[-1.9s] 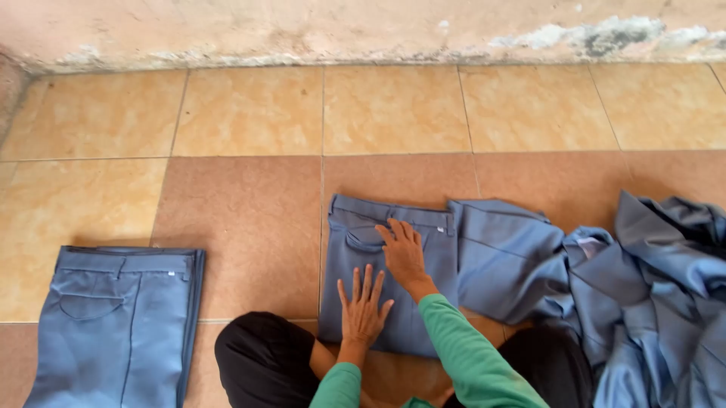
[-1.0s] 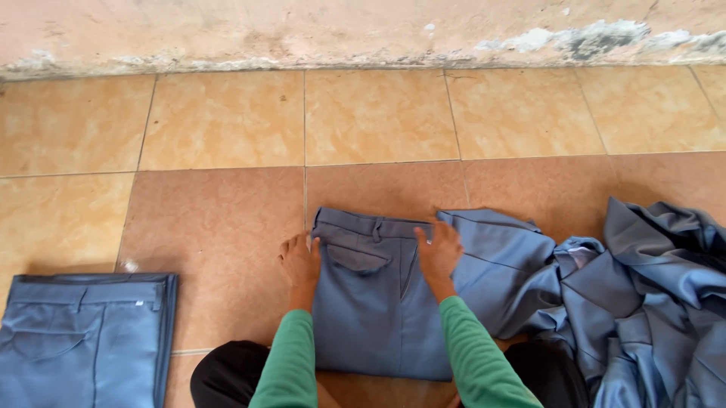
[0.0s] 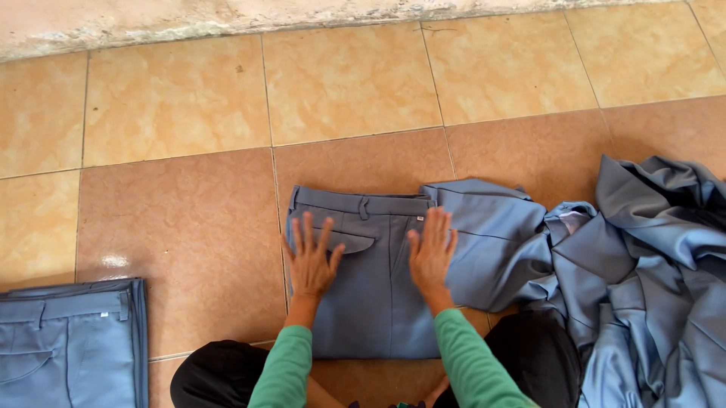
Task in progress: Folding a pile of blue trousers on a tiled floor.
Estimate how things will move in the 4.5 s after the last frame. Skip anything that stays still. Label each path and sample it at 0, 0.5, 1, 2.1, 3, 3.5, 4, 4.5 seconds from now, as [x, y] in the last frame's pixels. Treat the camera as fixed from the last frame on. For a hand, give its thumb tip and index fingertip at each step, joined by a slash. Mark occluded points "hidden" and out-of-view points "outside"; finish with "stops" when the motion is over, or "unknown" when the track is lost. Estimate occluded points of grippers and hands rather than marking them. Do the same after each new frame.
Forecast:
blue trousers: [365, 275] [369, 276] [362, 280] [35, 375] outside hidden hidden hidden
left hand: [343, 246]/[329, 219] [295, 270]/[285, 265] [312, 293]/[304, 291] [4, 364]/outside [100, 338]/[66, 306] [207, 301]/[201, 282] [413, 312]/[420, 293] [530, 369]/[521, 320]
right hand: [410, 232]/[430, 210] [434, 269]/[444, 255] [413, 296]/[415, 295] outside/[123, 374] [356, 365]/[345, 348] [380, 386]/[374, 368] outside [573, 350]/[615, 330]

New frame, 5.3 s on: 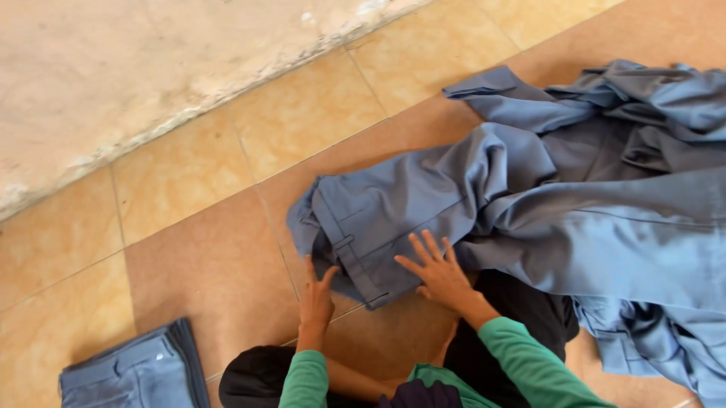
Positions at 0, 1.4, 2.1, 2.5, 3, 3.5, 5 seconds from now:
blue trousers: [488, 204] [433, 240] [300, 267] [309, 260] [307, 266] [314, 269] [314, 204]
left hand: [322, 297]/[336, 269] [258, 311]/[256, 319] [104, 331]/[76, 333] [329, 313]/[320, 280] [321, 312]/[318, 295] [312, 313]/[313, 296] [195, 275]/[188, 256]
right hand: [424, 291]/[401, 260] [295, 350]/[287, 323] [371, 287]/[345, 274] [432, 237]/[418, 226] [463, 331]/[453, 320] [501, 312]/[495, 306] [526, 159]/[520, 147]

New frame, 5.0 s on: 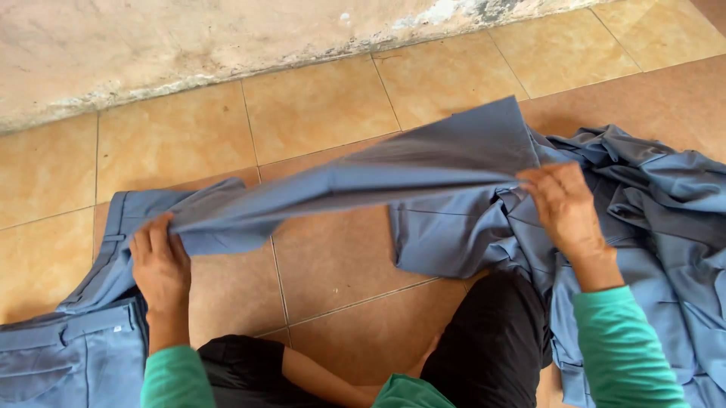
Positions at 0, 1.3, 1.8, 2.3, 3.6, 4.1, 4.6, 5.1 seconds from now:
blue trousers: [318, 190] [325, 241] [337, 237] [336, 256] [268, 253] [318, 258] [310, 265] [295, 264]
left hand: [177, 238]/[175, 217] [356, 298]/[351, 262] [383, 304]/[384, 278] [417, 320]/[415, 289] [272, 302]/[251, 285] [357, 317]/[355, 296] [331, 317]/[343, 326] [263, 289]/[257, 287]
right hand: [522, 188]/[520, 175] [530, 234]/[545, 235] [560, 247]/[555, 244] [573, 253]/[563, 245] [405, 273]/[408, 269] [431, 240]/[435, 223] [330, 272]/[328, 252] [349, 332]/[334, 297]

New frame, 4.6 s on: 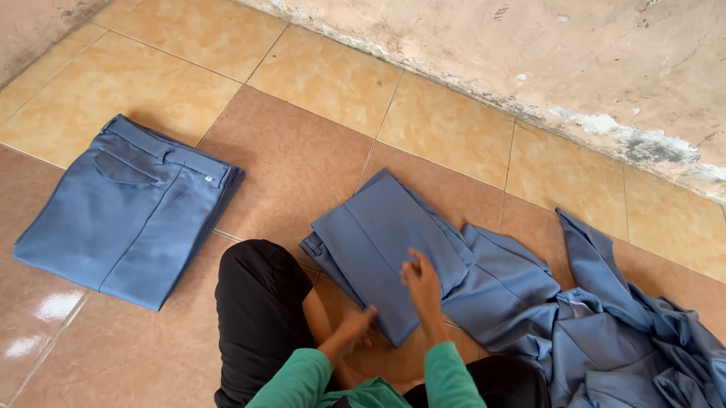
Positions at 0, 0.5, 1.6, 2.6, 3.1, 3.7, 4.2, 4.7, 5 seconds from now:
blue trousers: [388, 252] [377, 242] [418, 250] [417, 255] [413, 259] [409, 263] [400, 269] stops
left hand: [370, 305]/[372, 319] [347, 244]/[337, 240] [359, 282]/[347, 282] [358, 257]/[345, 258] [354, 236]/[359, 248] [355, 228]/[349, 226] [376, 243]/[377, 219] stops
right hand: [405, 268]/[411, 251] [383, 327]/[393, 290] [448, 324]/[458, 326] [470, 308]/[478, 305] [414, 214]/[414, 209] [404, 237]/[406, 227] [433, 252]/[448, 237] [450, 232]/[465, 220] [455, 208]/[465, 202]

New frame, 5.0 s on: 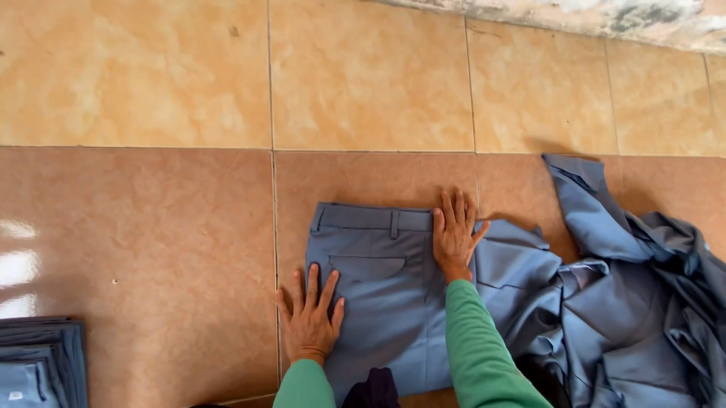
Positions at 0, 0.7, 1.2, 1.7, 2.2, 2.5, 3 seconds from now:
blue trousers: [380, 300] [380, 300] [380, 300] [380, 300] [394, 286] [400, 297] [402, 331]
left hand: [342, 304]/[334, 274] [335, 319]/[329, 290] [334, 324]/[326, 295] [339, 300]/[328, 273] [345, 341]/[312, 330] [329, 348]/[310, 341] [338, 363]/[324, 341]
right hand: [435, 215]/[445, 196] [393, 353]/[413, 320] [426, 364]/[442, 337] [437, 347]/[453, 323] [447, 308]/[468, 297] [458, 323]/[466, 315] [452, 372]/[455, 360]

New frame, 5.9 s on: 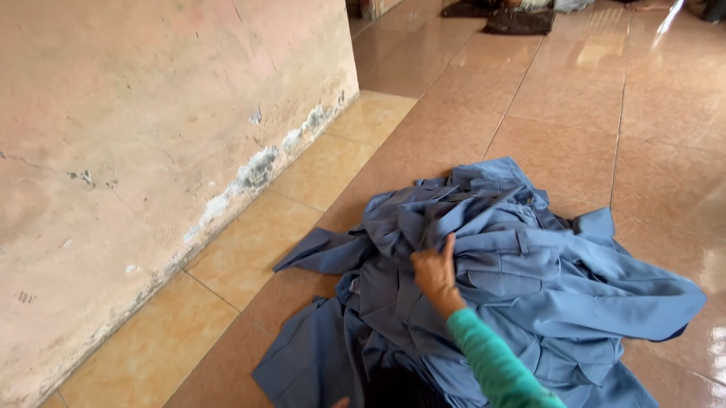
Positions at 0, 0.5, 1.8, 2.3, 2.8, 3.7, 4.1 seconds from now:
blue trousers: [437, 227] [343, 328] [271, 396] outside outside outside outside
left hand: [345, 394]/[340, 382] outside/[283, 403] outside outside outside outside outside
right hand: [423, 262]/[420, 264] outside outside outside outside [306, 343]/[313, 313] [303, 317]/[302, 314]

